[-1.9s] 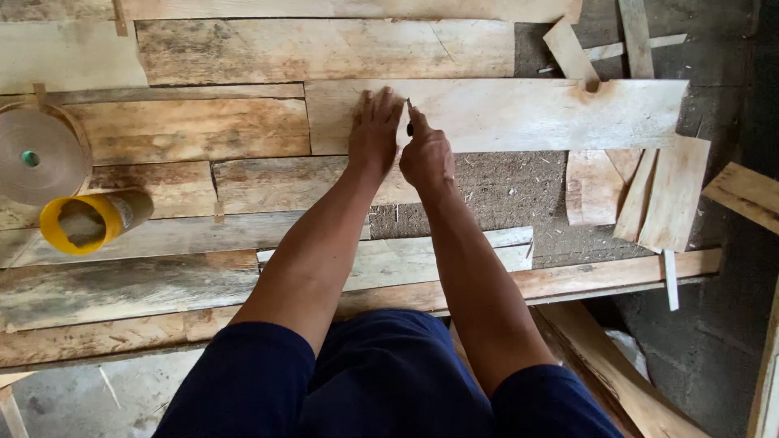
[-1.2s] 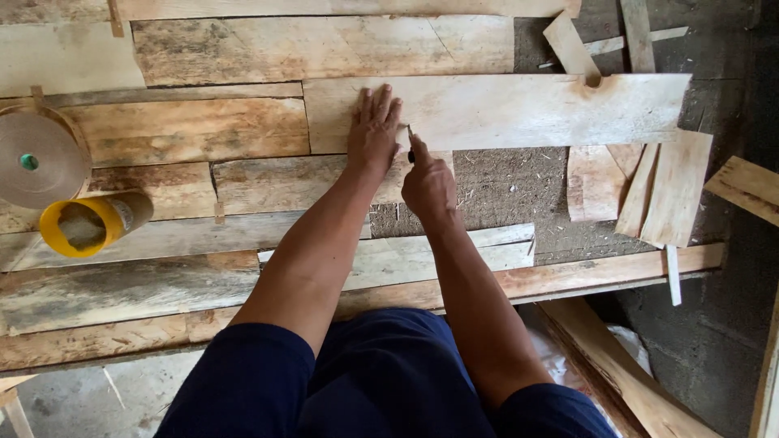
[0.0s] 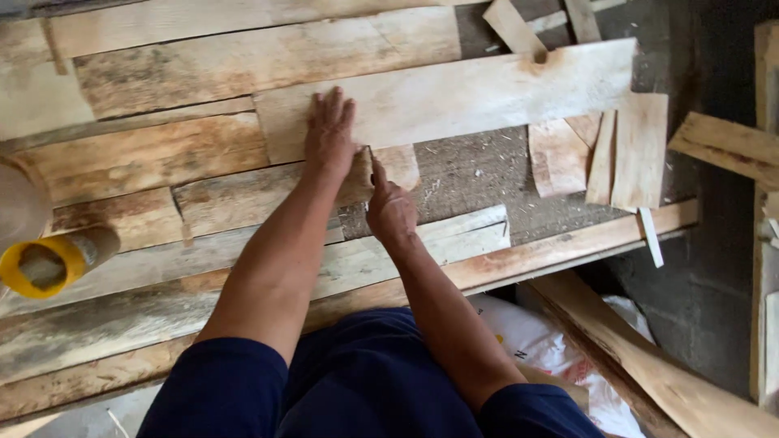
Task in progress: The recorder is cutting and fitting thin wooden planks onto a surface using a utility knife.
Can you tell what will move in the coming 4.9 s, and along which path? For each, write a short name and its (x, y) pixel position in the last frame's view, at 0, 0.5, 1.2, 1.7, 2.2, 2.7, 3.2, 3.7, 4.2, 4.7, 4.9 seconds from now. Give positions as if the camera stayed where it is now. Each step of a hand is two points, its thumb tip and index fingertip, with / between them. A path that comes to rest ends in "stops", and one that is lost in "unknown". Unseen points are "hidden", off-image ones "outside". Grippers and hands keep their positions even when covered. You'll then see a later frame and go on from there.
red utility knife: (374, 170) (543, 193) (585, 185) (555, 228) (484, 224) (489, 121) (442, 52) (460, 43) (660, 68) (685, 105) (698, 103)
long pale notched plank: (448, 101) (451, 101) (460, 99) (461, 101) (459, 97) (467, 97) (469, 94) (480, 89) (604, 123) (624, 105) (624, 104)
short stamped veneer piece: (559, 157) (559, 157) (564, 156) (547, 192) (487, 184) stops
left hand: (356, 144)/(350, 100) (357, 149)/(350, 99) (360, 148)/(354, 97) (360, 149)/(354, 97) (357, 146)/(350, 98) (370, 172)/(362, 142) (394, 253)/(380, 231) (391, 258)/(374, 235) (393, 259)/(377, 234) (410, 243)/(402, 233) (416, 230)/(414, 227)
right hand: (377, 195)/(377, 158) (532, 196)/(541, 186) (560, 185)/(570, 191) (529, 236)/(534, 234) (468, 238)/(471, 233) (498, 132)/(496, 128) (454, 70)/(453, 57) (469, 64)/(480, 50) (645, 87)/(665, 97) (659, 130)/(695, 124) (673, 140)/(688, 132)

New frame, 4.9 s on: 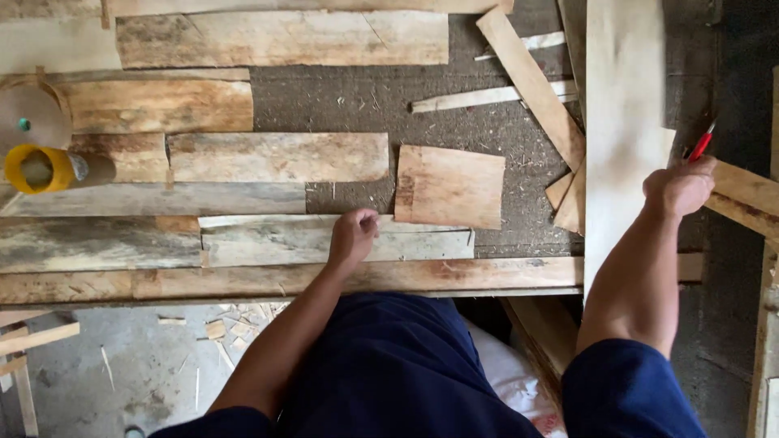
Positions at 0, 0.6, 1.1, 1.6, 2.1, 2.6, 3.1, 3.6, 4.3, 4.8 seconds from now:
red utility knife: (701, 145) (521, 196) (520, 196) (437, 120) (385, 52) (381, 60) (384, 69) (381, 67) (381, 70) (395, 52)
long pale notched plank: (626, 140) (628, 166) stops
short stamped veneer piece: (449, 187) (454, 192) (438, 189) (346, 147) (295, 82) (297, 86) (301, 90) (300, 88) (300, 91) (289, 88)
left hand: (377, 220)/(377, 218) (400, 221)/(396, 214) (384, 212)/(384, 210) (295, 179)/(299, 179) (281, 171)/(258, 144) (277, 173)/(265, 144) (282, 173)/(270, 147) (282, 173)/(269, 140) (289, 177)/(273, 137) (291, 177)/(271, 135)
right hand: (672, 181)/(690, 176) (510, 205)/(517, 205) (492, 206)/(498, 211) (416, 135)/(422, 142) (366, 65)/(379, 78) (367, 77)/(379, 82) (370, 85)/(380, 93) (367, 84)/(373, 92) (367, 86)/(379, 95) (380, 64)/(383, 70)

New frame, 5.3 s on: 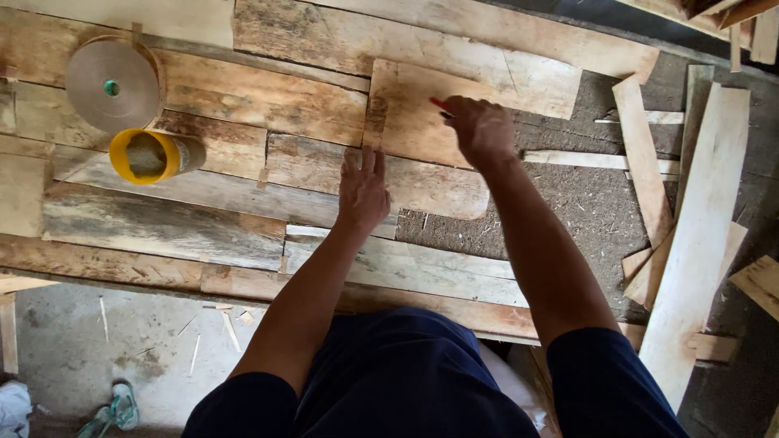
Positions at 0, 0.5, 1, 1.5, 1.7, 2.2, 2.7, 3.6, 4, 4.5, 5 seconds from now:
red utility knife: (443, 107) (403, 94) (398, 90) (398, 88) (396, 85) (396, 78) (418, 82) (477, 118) (475, 118) (477, 119) (475, 128)
short stamped veneer piece: (426, 114) (421, 114) (420, 113) (420, 113) (420, 112) (424, 112) (432, 110) (443, 150) (445, 142) stops
left hand: (383, 192)/(376, 146) (384, 193)/(374, 147) (384, 195)/(373, 148) (383, 192)/(373, 146) (384, 194)/(373, 146) (378, 182)/(366, 138) (413, 154)/(396, 145) (417, 119)/(406, 102) (455, 215)/(465, 181) (449, 201)/(461, 173) (450, 201)/(463, 170)
right hand: (449, 117)/(445, 106) (411, 103)/(415, 93) (409, 99)/(411, 90) (412, 99)/(412, 89) (413, 96)/(412, 87) (408, 88)/(412, 80) (433, 97)/(439, 89) (485, 138)/(487, 101) (484, 138)/(481, 108) (486, 146)/(484, 107) (485, 147)/(479, 117)

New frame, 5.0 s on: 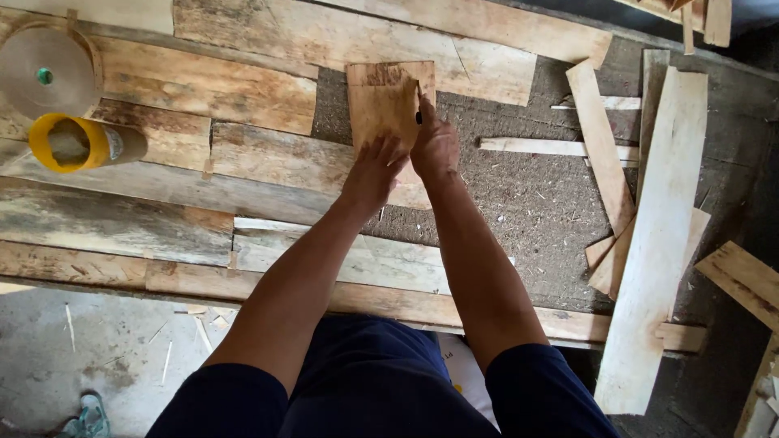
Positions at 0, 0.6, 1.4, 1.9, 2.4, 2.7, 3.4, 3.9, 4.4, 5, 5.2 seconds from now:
red utility knife: (419, 108) (421, 125) (422, 149) (422, 169) (423, 184) (425, 191) (425, 209) (448, 196) (459, 165) (472, 187) (438, 179)
narrow veneer offcut strip: hidden hidden hidden hidden hidden hidden (432, 125) (432, 125) (451, 120) (568, 207) (568, 207)
left hand: (397, 184)/(408, 151) (396, 180)/(407, 153) (395, 178)/(408, 155) (393, 179)/(407, 154) (389, 175)/(410, 154) (385, 174)/(410, 154) (392, 176)/(411, 155) (394, 179)/(409, 158) (382, 162)/(398, 131) (345, 147)/(345, 136) (352, 160)/(346, 158)
right hand: (430, 127)/(423, 97) (430, 147)/(427, 111) (434, 172)/(428, 139) (431, 186)/(426, 159) (432, 201)/(429, 171) (433, 212)/(431, 177) (432, 226)/(432, 194) (435, 209)/(446, 197) (446, 176)/(451, 178) (453, 196)/(459, 189) (422, 190)/(430, 182)

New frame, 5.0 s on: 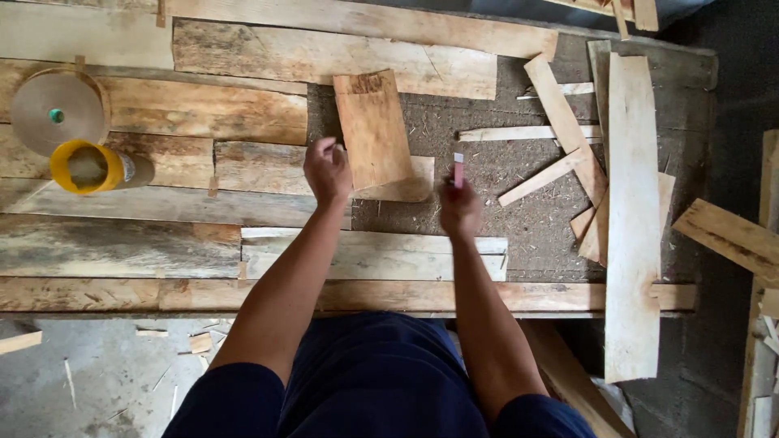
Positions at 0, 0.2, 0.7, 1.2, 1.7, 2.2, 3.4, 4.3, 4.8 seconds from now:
red utility knife: (458, 174) (425, 169) (455, 170) (437, 186) (452, 149) (444, 164) (423, 148) (420, 148) (420, 154)
short stamped veneer piece: (374, 129) (375, 132) (377, 124) (389, 146) (376, 157) (366, 155) stops
left hand: (338, 146)/(337, 137) (346, 161)/(340, 160) (376, 175)/(370, 171) (384, 179)/(382, 173) (328, 156)/(311, 142) (326, 152)/(308, 141) (398, 179)/(412, 148) (400, 169)/(415, 148) (391, 171)/(416, 145)
right hand: (441, 184)/(446, 178) (413, 180)/(418, 173) (443, 174)/(448, 163) (430, 173)/(433, 170) (427, 163)/(435, 162) (427, 175)/(430, 169) (431, 160)/(428, 134) (423, 164)/(425, 136) (420, 173)/(425, 143)

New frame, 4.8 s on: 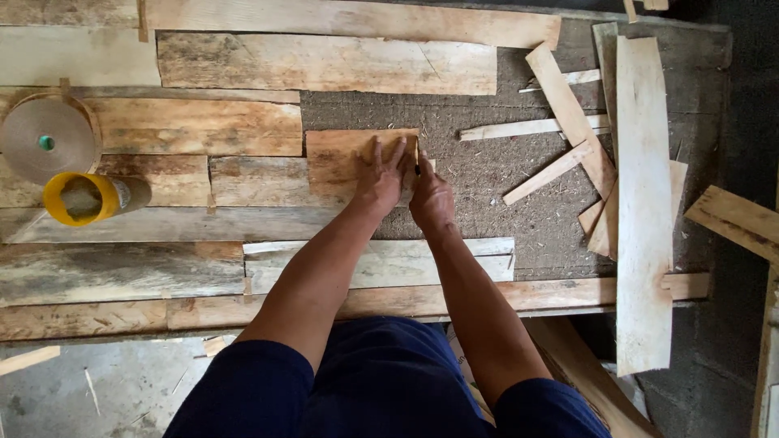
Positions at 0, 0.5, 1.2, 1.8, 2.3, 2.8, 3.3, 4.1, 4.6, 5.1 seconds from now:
red utility knife: (417, 162) (426, 170) (419, 154) (418, 167) (481, 181) (481, 190) (481, 199) stops
short stamped veneer piece: (362, 163) (361, 166) (360, 163) (358, 164) (363, 162) (358, 165) (358, 160) (356, 130) stops
left hand: (389, 180)/(413, 152) (394, 178)/(411, 151) (396, 178)/(411, 150) (395, 184)/(413, 144) (388, 175)/(407, 145) (340, 181)/(333, 161) (299, 177)/(297, 170) (293, 140)/(297, 143) (301, 142)/(297, 141) (298, 141)/(287, 122)
right hand: (419, 182)/(422, 150) (430, 188)/(425, 161) (417, 164)/(418, 147) (425, 178)/(422, 152) (469, 217)/(488, 176) (460, 190)/(470, 173) (418, 167)/(420, 158) (412, 143)/(416, 137) stops

